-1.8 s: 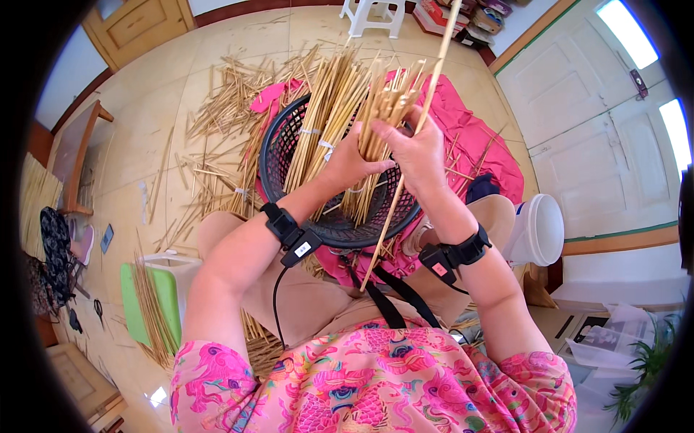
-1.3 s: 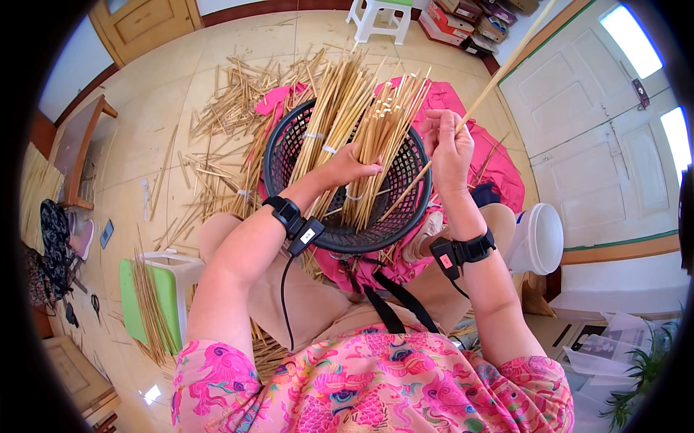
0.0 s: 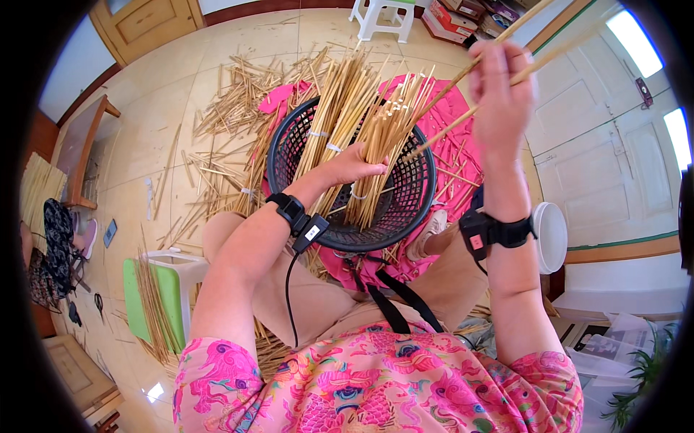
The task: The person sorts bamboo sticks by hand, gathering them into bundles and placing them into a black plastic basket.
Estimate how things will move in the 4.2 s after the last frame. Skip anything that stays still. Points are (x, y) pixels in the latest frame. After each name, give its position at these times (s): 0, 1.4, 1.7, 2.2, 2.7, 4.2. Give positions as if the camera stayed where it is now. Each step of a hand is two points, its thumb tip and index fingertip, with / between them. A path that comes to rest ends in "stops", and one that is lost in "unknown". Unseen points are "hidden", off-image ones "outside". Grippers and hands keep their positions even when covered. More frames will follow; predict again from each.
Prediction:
tied bundle of bamboo sticks: (376, 152) (363, 143) (363, 141) (367, 141) (366, 143) (379, 157)
loose handful of bamboo sticks: (504, 78) (573, 119) (587, 139) (601, 141) (561, 152) (471, 100)
left hand: (384, 170)/(386, 165) (376, 155)/(377, 152) (375, 154)/(376, 151) (378, 154)/(379, 151) (379, 156)/(379, 153) (387, 175)/(392, 170)
right hand: (490, 45)/(483, 50) (576, 88)/(567, 88) (596, 103)/(584, 103) (612, 105)/(604, 106) (558, 125)/(548, 143) (437, 83)/(443, 88)

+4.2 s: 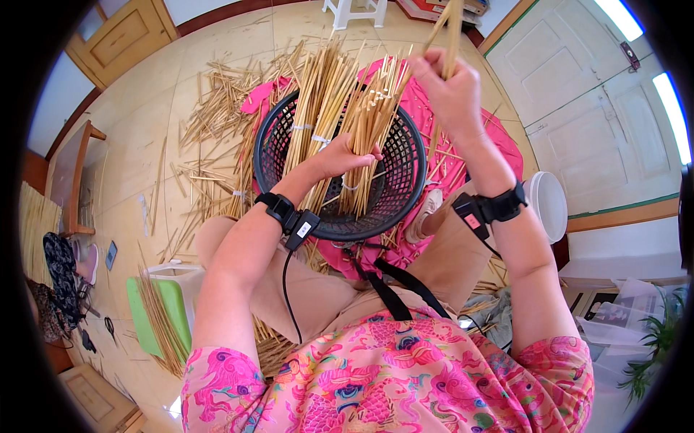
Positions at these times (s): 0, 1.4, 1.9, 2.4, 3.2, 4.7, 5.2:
tied bundle of bamboo sticks: (362, 143) (350, 138) (350, 138) (351, 136) (352, 138) (349, 132) (345, 133)
loose handful of bamboo sticks: (447, 74) (621, 136) (578, 144) (565, 152) (407, 110) (556, 96) (596, 140)
left hand: (372, 160)/(377, 155) (363, 153)/(368, 148) (365, 153)/(369, 149) (365, 153)/(368, 147) (365, 152)/(367, 148) (362, 146)/(368, 136) (359, 143)/(365, 135)
right hand: (409, 60)/(416, 65) (646, 97)/(632, 89) (580, 121)/(570, 116) (567, 129)/(553, 137) (373, 111)/(378, 106) (564, 59)/(554, 70) (617, 110)/(602, 115)

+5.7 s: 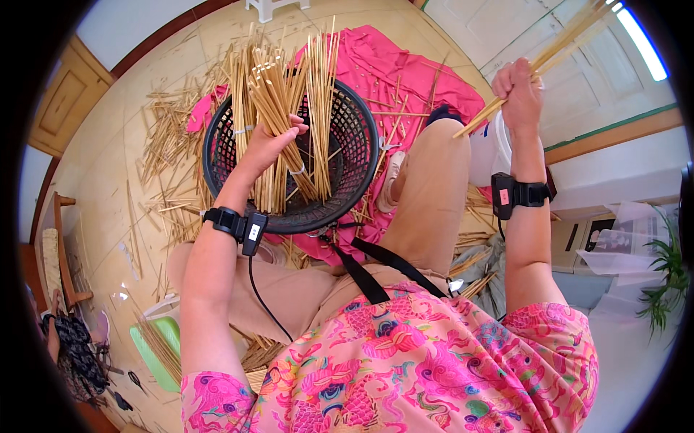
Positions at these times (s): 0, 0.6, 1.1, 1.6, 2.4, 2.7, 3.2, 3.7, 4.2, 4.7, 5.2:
tied bundle of bamboo sticks: (281, 122) (280, 123) (292, 122) (307, 120) stops
loose handful of bamboo sticks: (523, 78) (524, 84) (491, 62) (351, 52) (349, 81) (344, 81) (343, 79) (333, 86) (329, 79) (324, 76) (327, 59)
left hand: (296, 128)/(300, 120) (298, 128)/(301, 121) (308, 128)/(309, 125) (320, 133)/(319, 126) (322, 131)/(317, 109) (320, 133)/(316, 108) (320, 132)/(319, 112) (320, 131)/(317, 110) (327, 124)/(317, 112) (325, 126)/(319, 107) (266, 80)/(267, 77)
right hand: (524, 56)/(517, 83) (523, 59)/(522, 89) (502, 28)/(504, 55) (343, 29)/(345, 54) (336, 75)/(332, 81) (326, 85)/(322, 84) (322, 85)/(320, 83) (323, 111)/(309, 83) (302, 107)/(306, 82) (298, 106)/(299, 90) (307, 100)/(307, 89)

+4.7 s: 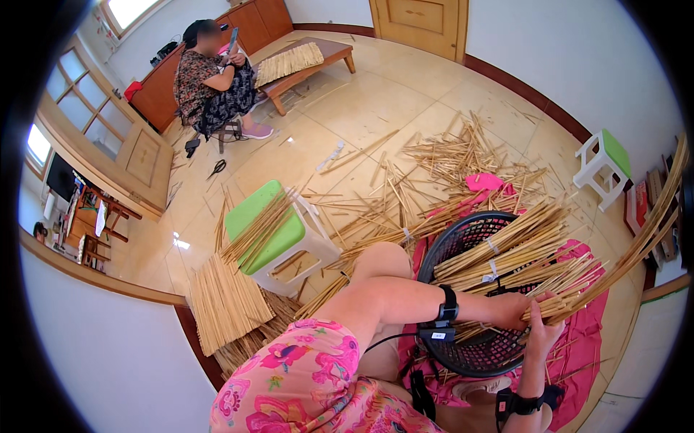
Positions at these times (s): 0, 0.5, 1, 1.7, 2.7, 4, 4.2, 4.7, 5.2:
tied bundle of bamboo sticks: (524, 312) (524, 315) (529, 310) (530, 304) (529, 295) (525, 310) (526, 308) (526, 308) (524, 300)
loose handful of bamboo sticks: (564, 311) (576, 302) (568, 306) (559, 289) (585, 315) hidden (628, 325) (631, 324) hidden
left hand: (524, 328)/(537, 313) (546, 261)/(547, 256) (520, 196)/(528, 206) (554, 287)/(559, 270) (540, 305)/(544, 294) (530, 325)/(534, 325) (531, 322)/(535, 323) (531, 316)/(539, 319) (533, 310)/(540, 309)
right hand: (535, 303)/(547, 295) (541, 305)/(549, 298) (538, 300)/(548, 295) (544, 283)/(553, 274) (574, 296)/(575, 289) unknown

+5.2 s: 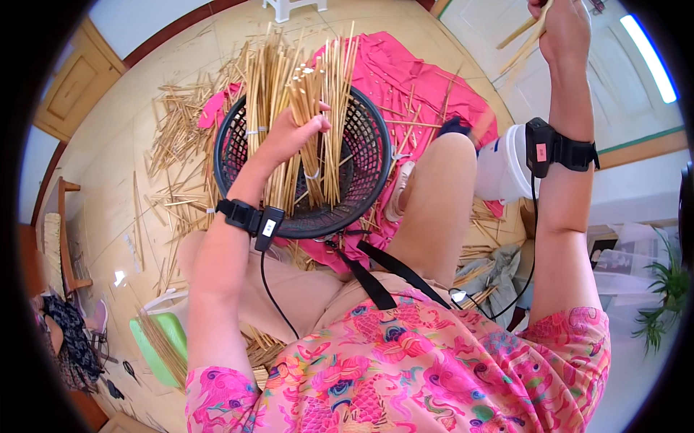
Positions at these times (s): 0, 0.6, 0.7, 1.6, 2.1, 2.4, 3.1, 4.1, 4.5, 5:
tied bundle of bamboo sticks: (307, 121) (308, 121) (307, 121) (314, 123) (314, 129) (316, 130) (323, 130) (324, 127) (312, 125) (312, 125)
loose handful of bamboo sticks: (545, 16) (572, 58) (556, 60) (467, 72) (377, 66) (363, 66) outside (492, 3) (548, 33) (607, 82)
left hand: (322, 117)/(330, 108) (320, 115)/(326, 107) (321, 115)/(326, 107) (331, 125)/(333, 123) (337, 126)/(335, 125) (337, 134)/(340, 129) (340, 133)/(345, 130) (337, 130)/(345, 121) (328, 125)/(336, 118) (328, 126)/(334, 117)
right hand: outside (584, 18)/(567, 13) (554, 28)/(535, 32) (444, 50)/(457, 76) (339, 66)/(331, 61) (325, 76)/(316, 75) unknown

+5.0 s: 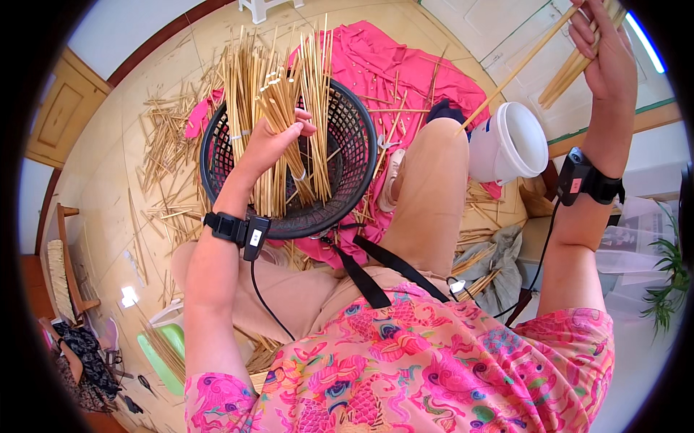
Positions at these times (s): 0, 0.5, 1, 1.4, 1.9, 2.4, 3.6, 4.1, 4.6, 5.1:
loose handful of bamboo sticks: (591, 45) (548, 55) (536, 68) (510, 78) (497, 89) (405, 50) outside (334, 77) outside (540, 38)

